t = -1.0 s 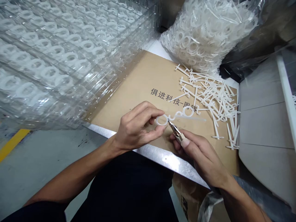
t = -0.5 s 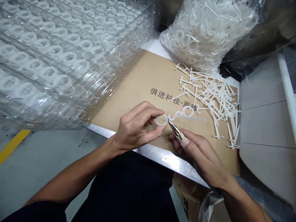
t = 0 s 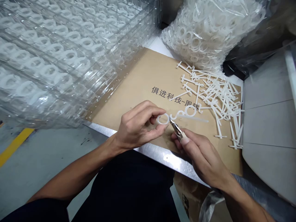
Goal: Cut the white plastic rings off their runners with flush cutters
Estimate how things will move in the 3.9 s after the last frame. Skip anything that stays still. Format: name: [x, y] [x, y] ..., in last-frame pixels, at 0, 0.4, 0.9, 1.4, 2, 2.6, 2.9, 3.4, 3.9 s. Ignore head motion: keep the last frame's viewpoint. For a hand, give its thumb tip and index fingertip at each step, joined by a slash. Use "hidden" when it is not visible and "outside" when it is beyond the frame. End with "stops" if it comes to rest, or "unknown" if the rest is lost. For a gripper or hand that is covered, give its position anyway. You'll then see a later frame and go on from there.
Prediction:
white plastic ring: [191, 111] [188, 108] [179, 101] stops
white plastic runner: [181, 115] [172, 114] [174, 112] stops
left hand: [164, 122]/[167, 117] [165, 121]/[165, 114] [169, 124]/[164, 113] [169, 126]/[166, 113] [167, 123]/[169, 115] stops
right hand: [180, 135]/[173, 143] [180, 132]/[173, 143] [182, 129]/[175, 143] [183, 130]/[174, 142] [183, 135]/[172, 142] [183, 135]/[172, 142] [183, 136]/[173, 143] [184, 136]/[173, 143] [180, 136]/[174, 146]

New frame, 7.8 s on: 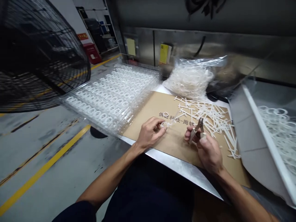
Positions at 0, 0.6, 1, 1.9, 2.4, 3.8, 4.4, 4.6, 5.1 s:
flush cutters: [198, 130] [179, 139] [177, 141] [177, 139] [176, 139] [182, 131] stops
white plastic ring: [164, 125] [164, 127] [166, 130] [166, 131] [167, 131] [173, 143] [173, 141] stops
white plastic runner: [171, 123] [172, 124] [178, 125] [180, 129] [180, 129] [198, 137] stops
left hand: [164, 127]/[165, 124] [166, 129]/[165, 124] [166, 132]/[167, 125] [167, 133]/[168, 126] [168, 133]/[169, 126] [176, 146]/[176, 138] [173, 144]/[176, 136] [174, 144]/[177, 136] [176, 146]/[177, 136]
right hand: [199, 136]/[189, 129] [184, 141]/[174, 143] [179, 143]/[172, 148] [178, 142]/[174, 150] [178, 141]/[175, 151] [174, 137]/[175, 139] [178, 138]/[176, 137] [178, 139]/[176, 139] [178, 138]/[176, 140]

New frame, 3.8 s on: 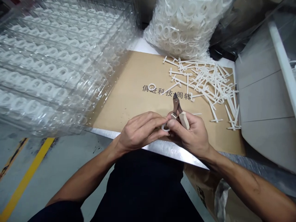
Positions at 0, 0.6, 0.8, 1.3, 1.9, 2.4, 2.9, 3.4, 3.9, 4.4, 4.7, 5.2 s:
flush cutters: [178, 111] [181, 108] [181, 108] [181, 108] [190, 104] [191, 103] [191, 102] [195, 100] stops
white plastic ring: [152, 87] [152, 87] [152, 87] [152, 87] [152, 87] [152, 87] [151, 87] [156, 114] [158, 116] stops
white plastic ring: [166, 127] [166, 124] [166, 124] [166, 124] [158, 100] hidden hidden hidden hidden hidden hidden hidden
left hand: [170, 132]/[170, 123] [165, 129]/[169, 120] [167, 129]/[170, 119] [169, 132]/[171, 119] [160, 103]/[162, 94] outside [152, 92]/[152, 86] [159, 118]/[155, 111] [162, 123]/[156, 113] stops
right hand: [167, 121]/[168, 123] [172, 121]/[169, 120] [172, 122]/[169, 122] [172, 122]/[170, 124] [181, 110]/[176, 108] [182, 112]/[178, 108] [183, 110]/[178, 106] [183, 111]/[181, 107] [184, 113]/[181, 108] stops

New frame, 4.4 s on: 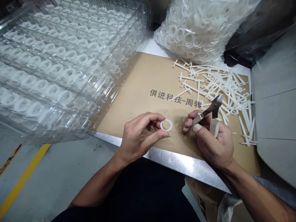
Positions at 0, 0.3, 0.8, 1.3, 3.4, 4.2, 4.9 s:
flush cutters: [211, 113] [211, 113] [210, 112] [210, 111] [205, 121] [186, 110] [188, 119]
left hand: [169, 133]/[164, 122] [168, 133]/[165, 121] [170, 134]/[165, 121] [172, 135]/[166, 123] outside unknown
right hand: [194, 124]/[191, 118] [194, 125]/[191, 119] [193, 125]/[189, 119] [193, 125]/[190, 119] [194, 123]/[188, 120] [187, 122]/[188, 111] [188, 122]/[186, 115]

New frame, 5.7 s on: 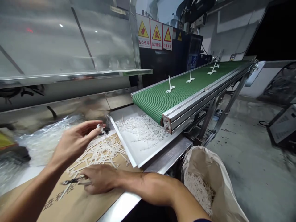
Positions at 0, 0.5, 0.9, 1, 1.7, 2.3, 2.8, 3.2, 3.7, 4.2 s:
flush cutters: [78, 181] [83, 175] [85, 176] [87, 177] [81, 186] outside outside outside outside outside
white plastic ring: [99, 128] hidden hidden hidden outside outside outside outside outside outside
white plastic ring: hidden hidden hidden hidden [72, 204] [56, 200] [67, 195] [70, 194] [72, 194] [74, 194]
white plastic runner: hidden hidden hidden hidden [65, 214] [46, 216] [61, 208] [66, 206] [68, 206] [70, 206]
right hand: [83, 189]/[84, 182] [86, 183]/[86, 174] [85, 183]/[85, 174] [85, 183]/[86, 174] [79, 196]/[73, 188] outside outside outside outside outside

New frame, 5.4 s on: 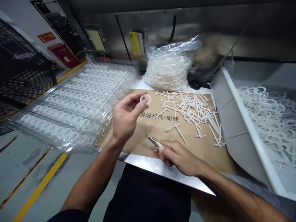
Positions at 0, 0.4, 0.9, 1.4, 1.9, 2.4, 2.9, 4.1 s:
flush cutters: [155, 143] [155, 144] [153, 158] [153, 159] [158, 146] [164, 140] stops
white plastic ring: [169, 129] [169, 129] [169, 129] [160, 126] [155, 124] [146, 128] [147, 130] [148, 131]
white plastic runner: [178, 128] [178, 128] [178, 128] [169, 125] [163, 121] [156, 123] [158, 123] [160, 127]
left hand: [147, 100]/[145, 93] [165, 42]/[161, 28] [172, 123]/[174, 119] [161, 129]/[161, 125] [155, 128]/[155, 122] [148, 132]/[146, 125] [150, 133]/[148, 127] [151, 135]/[149, 127]
right hand: [158, 147]/[160, 158] [159, 150]/[163, 160] [156, 167]/[167, 169] [156, 169]/[165, 170] [161, 154]/[164, 160] [164, 144]/[166, 153] [164, 145]/[165, 152] [163, 143]/[164, 151]

